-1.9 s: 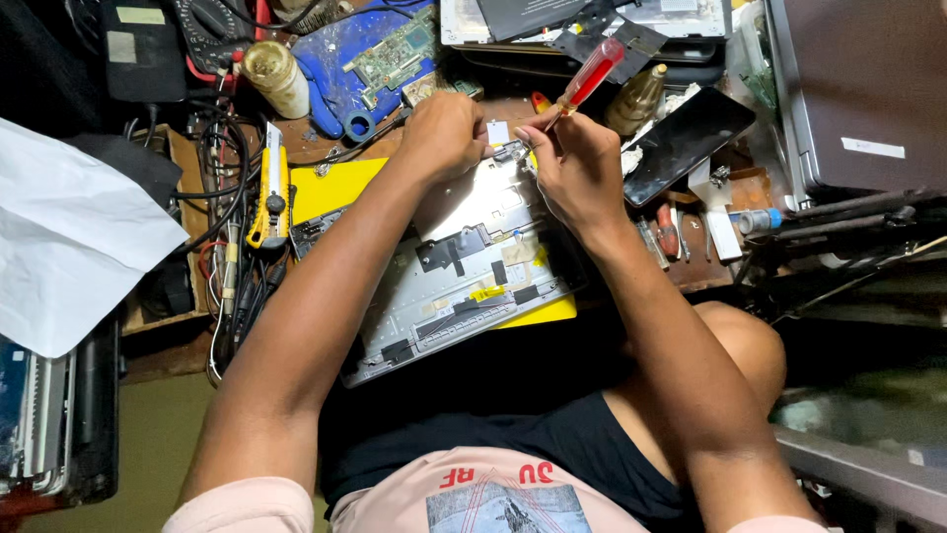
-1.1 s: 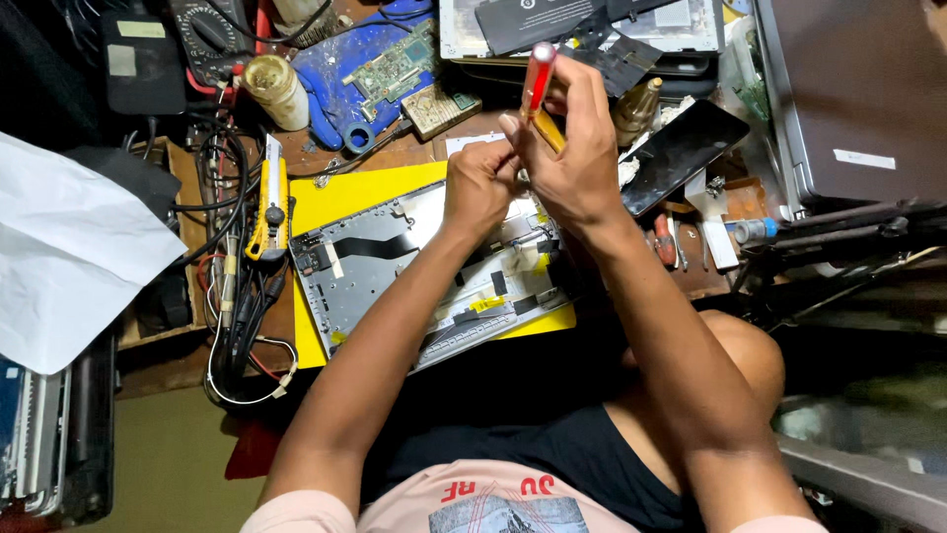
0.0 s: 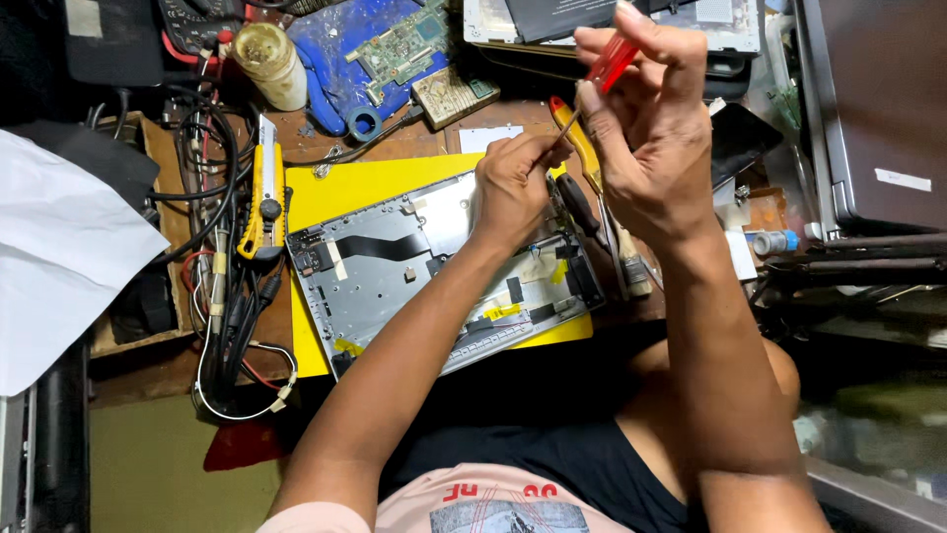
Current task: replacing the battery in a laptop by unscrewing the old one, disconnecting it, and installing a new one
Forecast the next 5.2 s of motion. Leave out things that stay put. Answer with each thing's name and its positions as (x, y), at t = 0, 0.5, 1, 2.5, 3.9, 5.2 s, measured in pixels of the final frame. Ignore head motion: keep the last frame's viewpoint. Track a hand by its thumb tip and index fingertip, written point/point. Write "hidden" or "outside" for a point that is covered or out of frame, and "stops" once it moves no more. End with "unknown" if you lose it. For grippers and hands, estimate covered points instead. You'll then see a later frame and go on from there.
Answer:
red-handled screwdriver: (590, 93) (579, 95) (634, 100) (727, 154) (729, 162) (718, 172)
left hand: (550, 151)/(570, 147) (532, 172)/(571, 157) (571, 168)/(569, 119) (571, 188)/(578, 191) (575, 184)/(577, 157) (566, 174)/(579, 173)
right hand: (591, 87)/(626, 21) (564, 87)/(615, 28) (628, 95)/(726, 35) (662, 145)/(673, 147) (660, 145)/(668, 158) (631, 163)/(641, 172)

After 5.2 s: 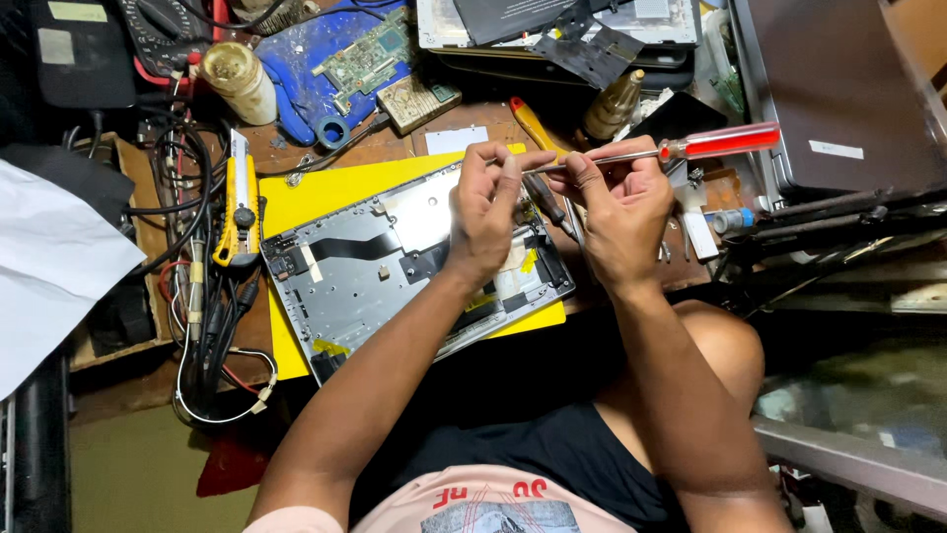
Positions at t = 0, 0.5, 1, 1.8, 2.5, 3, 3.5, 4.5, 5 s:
red-handled screwdriver: (656, 152) (673, 154) (669, 154) (678, 152) (675, 152) (675, 151) (685, 148) hidden hidden
left hand: (516, 163)/(528, 162) (481, 136)/(489, 135) (491, 145)/(499, 140) (489, 141)/(501, 146) (491, 145)/(500, 130) (502, 150)/(503, 140) (504, 147)/(502, 138) (543, 307)/(541, 295) (544, 307)/(543, 303)
right hand: (577, 151)/(588, 159) (605, 136)/(616, 145) (601, 136)/(612, 145) (634, 131)/(640, 140) (630, 128)/(637, 138) (633, 132)/(644, 140) (645, 127)/(655, 138) (654, 140)/(622, 159) (660, 141)/(632, 161)

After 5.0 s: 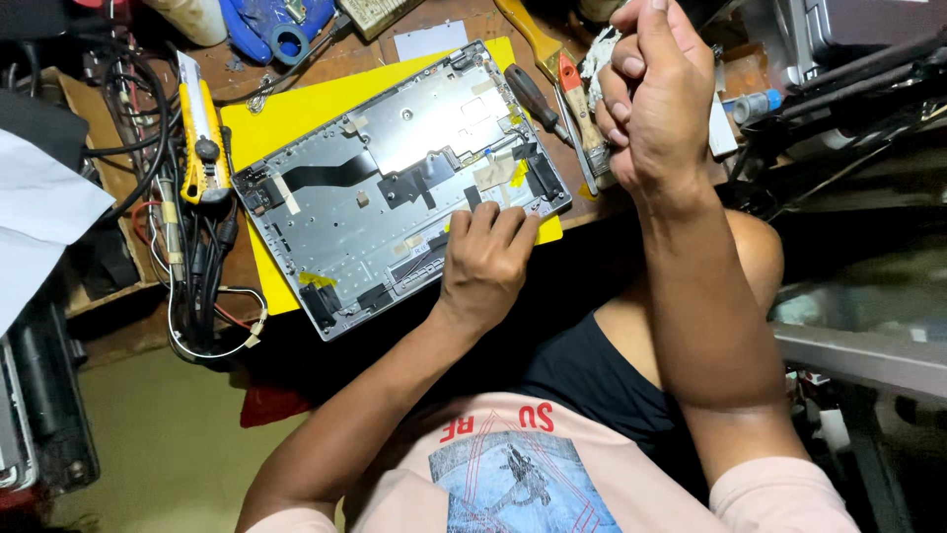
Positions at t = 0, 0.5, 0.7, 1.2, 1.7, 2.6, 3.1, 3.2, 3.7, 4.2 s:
red-handled screwdriver: hidden hidden hidden hidden hidden (607, 35) (567, 160) (560, 163) (546, 165) (575, 157)
left hand: (532, 219)/(531, 215) (534, 216)/(533, 217) (539, 221)/(536, 224) (540, 227)/(535, 224) (525, 263)/(531, 222) (494, 268)/(513, 230) (520, 227)/(520, 215) (517, 225)/(517, 216) (521, 225)/(520, 217) (514, 235)/(524, 224)
right hand: outside/(623, 25) outside/(622, 24) outside/(624, 24) (645, 0)/(616, 26) (625, 5)/(610, 36) (576, 47)/(578, 79) (554, 206)/(545, 200) (548, 208)/(542, 202) (542, 208)/(534, 207) (546, 212)/(558, 209)

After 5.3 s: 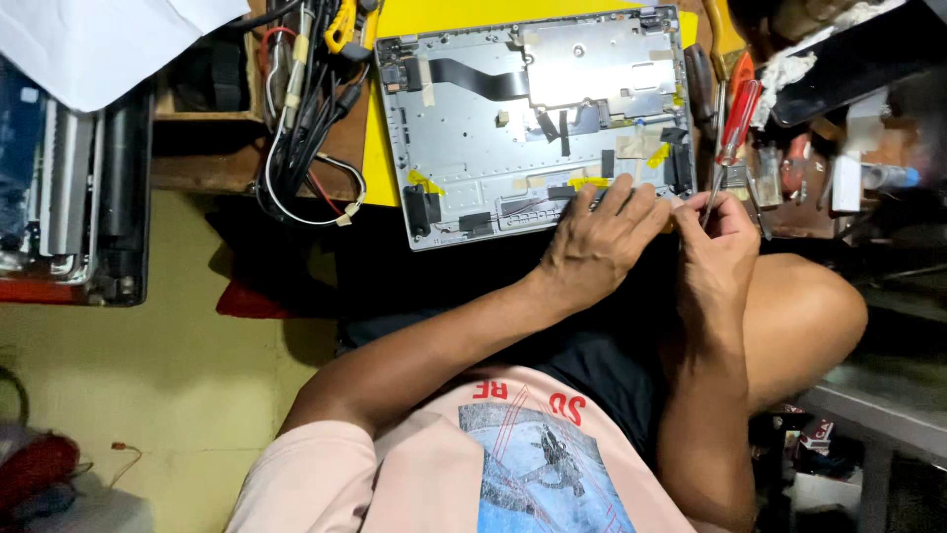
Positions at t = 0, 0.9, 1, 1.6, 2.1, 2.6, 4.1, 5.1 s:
red-handled screwdriver: (722, 163) (847, 197) (837, 208) (795, 221) (785, 223) (778, 241) (819, 205) outside
left hand: (656, 220)/(667, 201) (663, 254)/(680, 212) (673, 267)/(682, 214) (642, 225)/(648, 203) (624, 214)/(629, 216) (601, 197)/(606, 199) (566, 142)/(555, 90) (567, 146)/(548, 69)
right hand: (677, 204)/(684, 204) (812, 214)/(779, 207) (787, 216)/(759, 213) (756, 216)/(733, 215) (748, 218)/(725, 217) (746, 231)/(721, 227) (776, 179)/(759, 171) outside/(574, 1)

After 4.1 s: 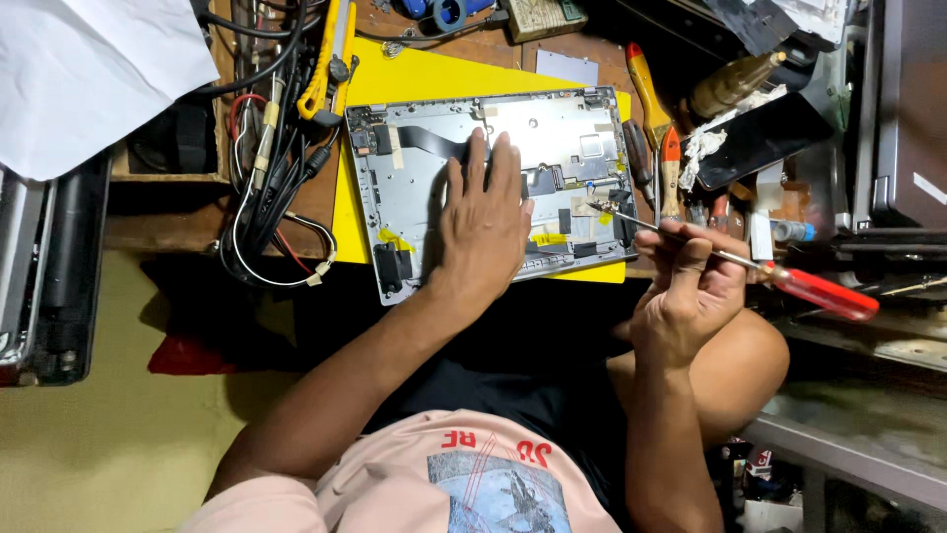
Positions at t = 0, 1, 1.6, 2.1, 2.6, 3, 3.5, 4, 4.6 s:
red-handled screwdriver: (744, 262) (582, 56) (548, 45) (561, 50) (551, 49) (549, 54) (550, 65) (541, 38) (539, 28)
right hand: (709, 240)/(693, 231) (526, 82)/(532, 86) (508, 77)/(499, 72) (504, 62)/(520, 76) (505, 67)/(527, 94) (507, 66)/(507, 77) (511, 84)/(501, 71) (514, 50)/outside outside

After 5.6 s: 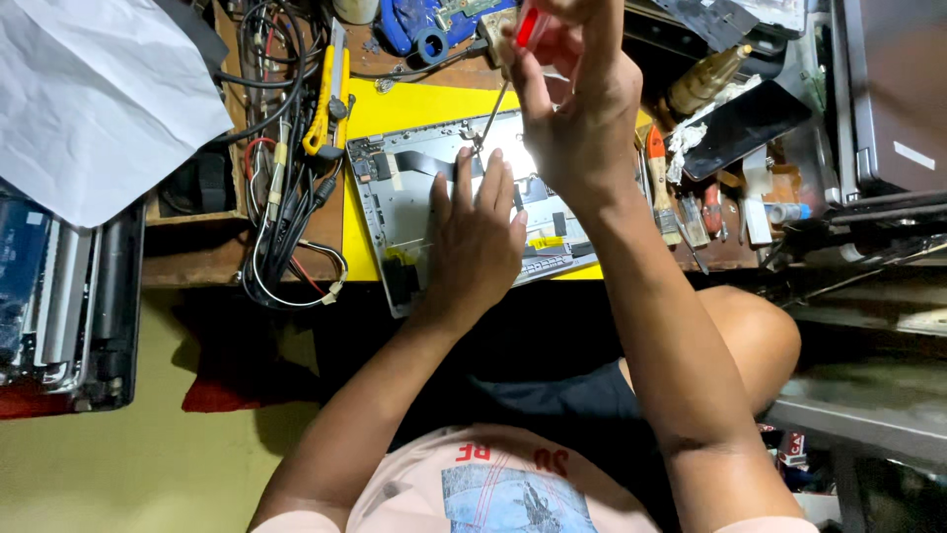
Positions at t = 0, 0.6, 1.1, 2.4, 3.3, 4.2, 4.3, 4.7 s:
red-handled screwdriver: (511, 71) (497, 66) (529, 77) (678, 88) (704, 151) (718, 187) (717, 186) (660, 110)
left hand: (524, 216)/(507, 161) (524, 217)/(506, 160) (525, 221)/(508, 168) (539, 156)/(537, 135) (560, 150)/(565, 145) (533, 165)/(540, 163) (532, 167)/(537, 165) (542, 189)/(545, 182)
right hand: (519, 42)/(545, 10) (489, 42)/outside (500, 46)/outside (696, 66)/(817, 33) (631, 146)/(633, 153) (646, 161)/(679, 174) (643, 161)/(675, 174) (603, 108)/(607, 102)

